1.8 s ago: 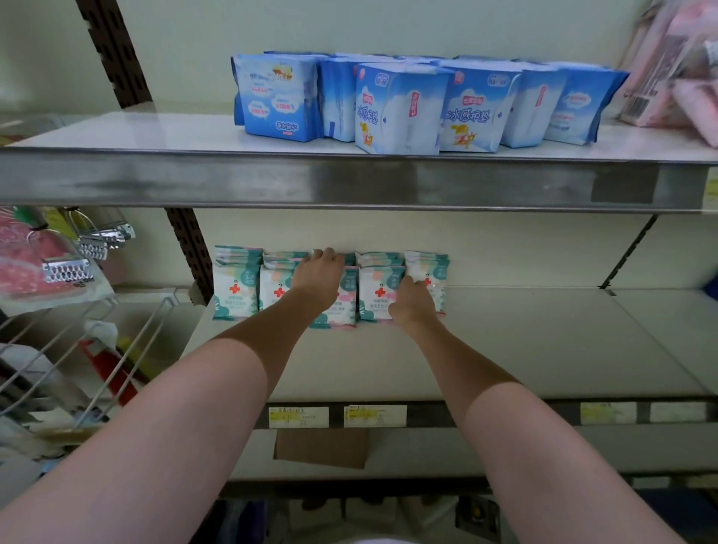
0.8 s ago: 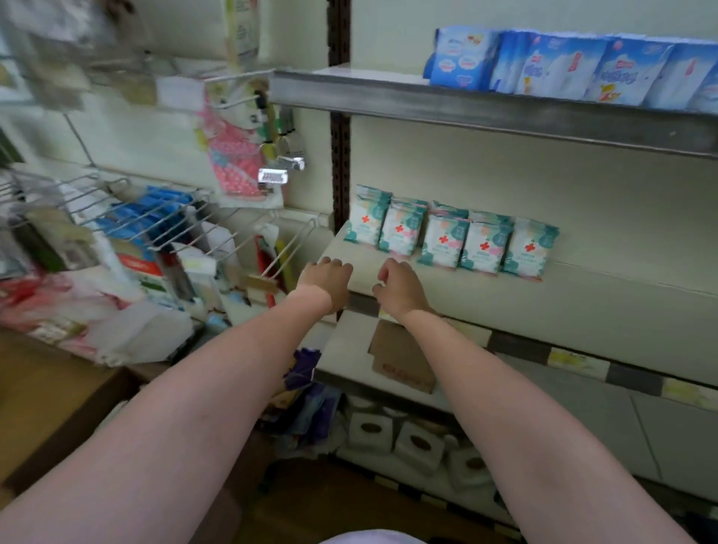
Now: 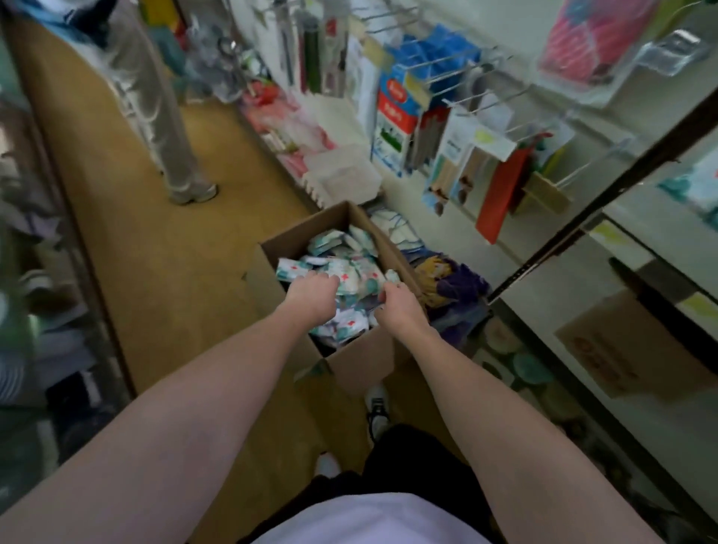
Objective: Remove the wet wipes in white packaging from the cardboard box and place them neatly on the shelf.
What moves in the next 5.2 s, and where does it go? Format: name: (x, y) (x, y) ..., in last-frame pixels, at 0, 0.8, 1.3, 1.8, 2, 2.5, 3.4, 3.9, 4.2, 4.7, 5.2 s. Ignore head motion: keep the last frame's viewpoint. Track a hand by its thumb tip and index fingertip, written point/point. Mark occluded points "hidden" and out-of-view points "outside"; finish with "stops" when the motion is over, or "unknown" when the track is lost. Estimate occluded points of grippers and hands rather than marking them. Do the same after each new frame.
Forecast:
white and teal wet wipes pack: hidden (349, 266) (350, 277) (338, 288) (341, 282) (394, 273) (712, 360) outside outside outside outside
white and teal wet wipes pack: hidden (368, 262) (365, 269) (360, 275) (367, 269) (434, 280) outside outside outside outside outside
left hand: (327, 295)/(329, 292) (344, 273)/(346, 264) (345, 276)/(347, 254) (335, 286)/(332, 269) (336, 273)/(339, 260) (397, 270)/(403, 255) outside outside outside outside outside
right hand: (381, 305)/(381, 299) (377, 268)/(378, 265) (367, 273)/(374, 260) (360, 284)/(375, 262) (366, 274)/(376, 264) (435, 282)/(443, 276) outside outside outside outside outside

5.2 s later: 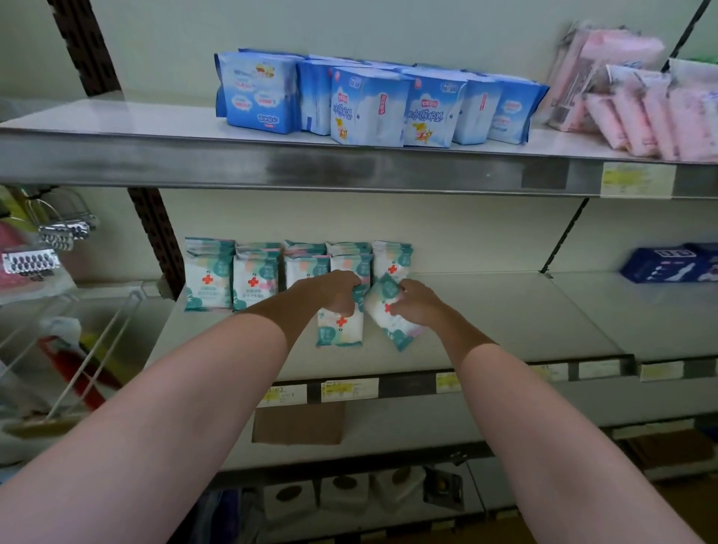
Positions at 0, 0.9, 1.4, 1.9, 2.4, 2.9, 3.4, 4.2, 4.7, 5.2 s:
white and teal wet wipes pack: (341, 320) (356, 300) (347, 298) (265, 313) (214, 326) (204, 301) (216, 293) (210, 291) stops
white and teal wet wipes pack: (392, 312) (389, 284) stops
left hand: (343, 309)/(357, 276) (368, 289)/(366, 267) (350, 288)/(364, 259) (258, 299)/(255, 288) (209, 317)/(209, 297) (176, 303)/(178, 284) (182, 291)/(180, 280) (151, 327)/(153, 318) (67, 472)/(65, 468) outside
right hand: (389, 311)/(395, 289) (398, 284)/(403, 271) (382, 274)/(378, 267) (298, 295)/(295, 294) (246, 310)/(261, 302) (243, 305)/(244, 297) (243, 306)/(245, 299) (223, 337)/(223, 331) (145, 455)/(143, 454) outside

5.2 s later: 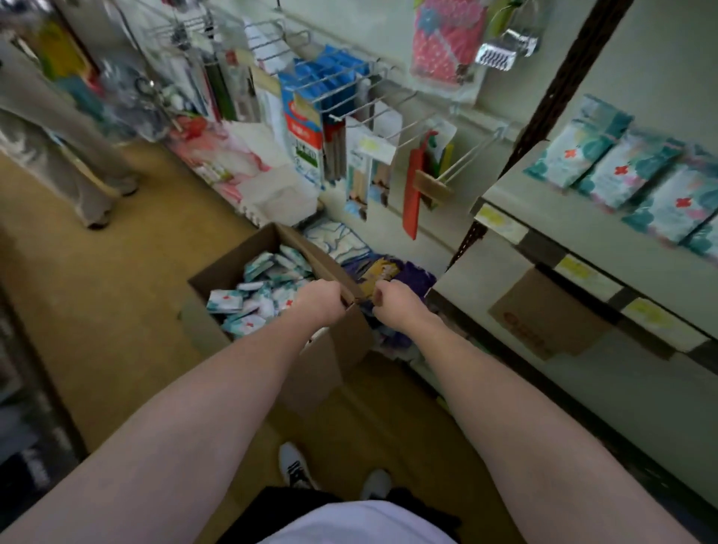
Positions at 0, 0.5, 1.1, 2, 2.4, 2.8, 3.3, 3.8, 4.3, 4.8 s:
white and teal wet wipes pack: hidden hidden hidden (259, 308) (260, 306) (263, 302) (296, 273) (389, 271) (548, 267) (631, 262)
white and teal wet wipes pack: hidden hidden (287, 292) (287, 292) (285, 296) (282, 288) (326, 264) (437, 279) (625, 305) outside
left hand: (339, 303)/(334, 303) (250, 318)/(249, 318) (245, 316)/(247, 314) (257, 321)/(262, 307) (257, 313)/(263, 305) (253, 302)/(260, 287) (299, 262)/(303, 257) (401, 259)/(414, 253) (554, 261)/(581, 250) (626, 242)/(636, 238)
right hand: (376, 308)/(377, 302) (300, 329)/(299, 323) (286, 308)/(287, 301) (283, 296)/(277, 288) (297, 313)/(285, 299) (286, 284)/(286, 283) (324, 265)/(332, 256) (435, 282)/(453, 264) (615, 302)/(654, 280) (717, 286)/outside

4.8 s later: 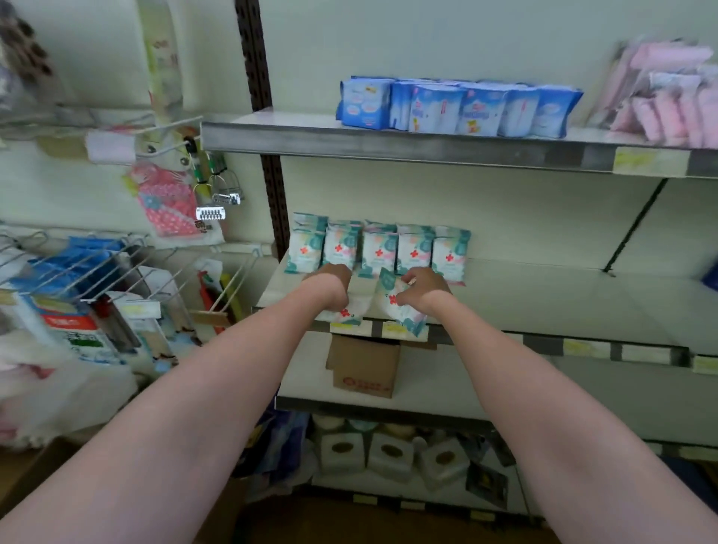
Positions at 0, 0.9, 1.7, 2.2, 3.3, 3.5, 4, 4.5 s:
white and teal wet wipes pack: (346, 308) (334, 262) (343, 257) stops
white and teal wet wipes pack: (401, 302) (372, 270) (380, 263) stops
left hand: (336, 298)/(341, 293) (319, 261)/(319, 254) (323, 248)/(325, 229) (321, 247)/(328, 231) (250, 368)/(243, 367) (211, 423)/(205, 420) (91, 536)/(82, 542) outside
right hand: (394, 297)/(403, 278) (373, 267)/(384, 259) (383, 262)/(402, 254) (379, 267)/(394, 253) (285, 365)/(297, 365) (252, 412)/(265, 416) (132, 520)/(149, 511) outside

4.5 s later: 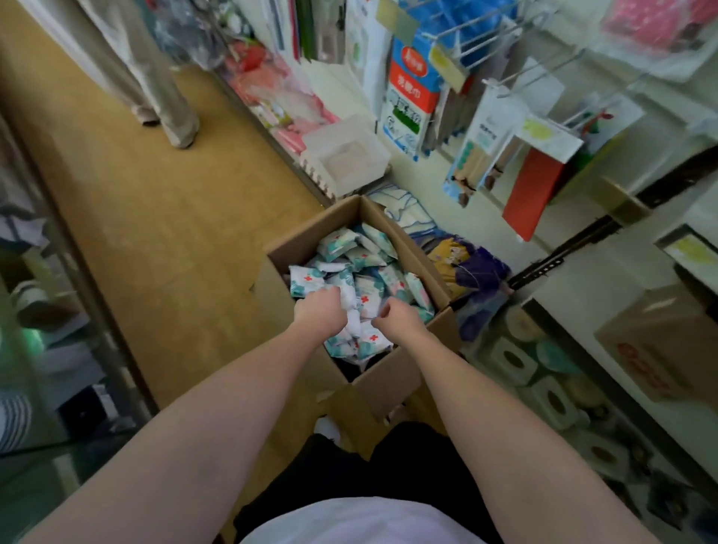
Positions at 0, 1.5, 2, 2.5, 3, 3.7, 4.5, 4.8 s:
white and teal wet wipes pack: (307, 282) (318, 268) (359, 270) (439, 306) (604, 342) outside outside outside
white and teal wet wipes pack: (369, 297) (355, 284) (391, 282) (475, 326) (694, 386) outside outside outside
left hand: (337, 308)/(335, 305) (316, 281)/(303, 248) (348, 276)/(352, 261) (436, 303)/(433, 291) (623, 343)/(626, 319) outside outside outside
right hand: (372, 319)/(383, 319) (352, 282)/(359, 276) (386, 287)/(398, 272) (477, 320)/(496, 310) (709, 377)/(717, 375) outside outside outside

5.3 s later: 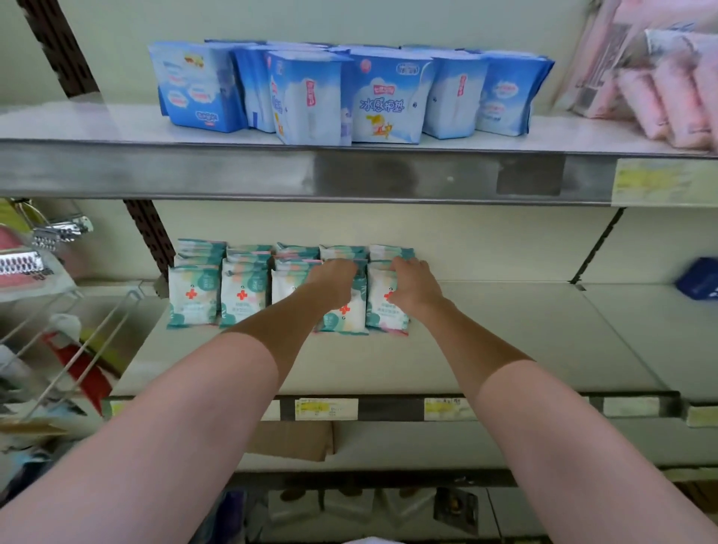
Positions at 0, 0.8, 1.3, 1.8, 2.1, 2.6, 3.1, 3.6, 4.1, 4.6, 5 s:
left hand: (339, 289)/(346, 278) (342, 285)/(348, 268) (334, 288)/(353, 268) (335, 302)/(342, 286) (332, 302)/(333, 284) (338, 305)/(343, 271) (334, 287)/(345, 261) (340, 288)/(354, 252) (339, 288)/(355, 259) (312, 307)/(318, 291) (189, 412)/(189, 389)
right hand: (391, 293)/(393, 271) (391, 292)/(390, 267) (383, 291)/(376, 271) (382, 304)/(377, 283) (377, 308)/(376, 289) (378, 302)/(378, 284) (381, 299)/(378, 281) (375, 295)/(382, 274) (379, 312)/(381, 269) (357, 313)/(361, 284) (242, 404)/(243, 382)

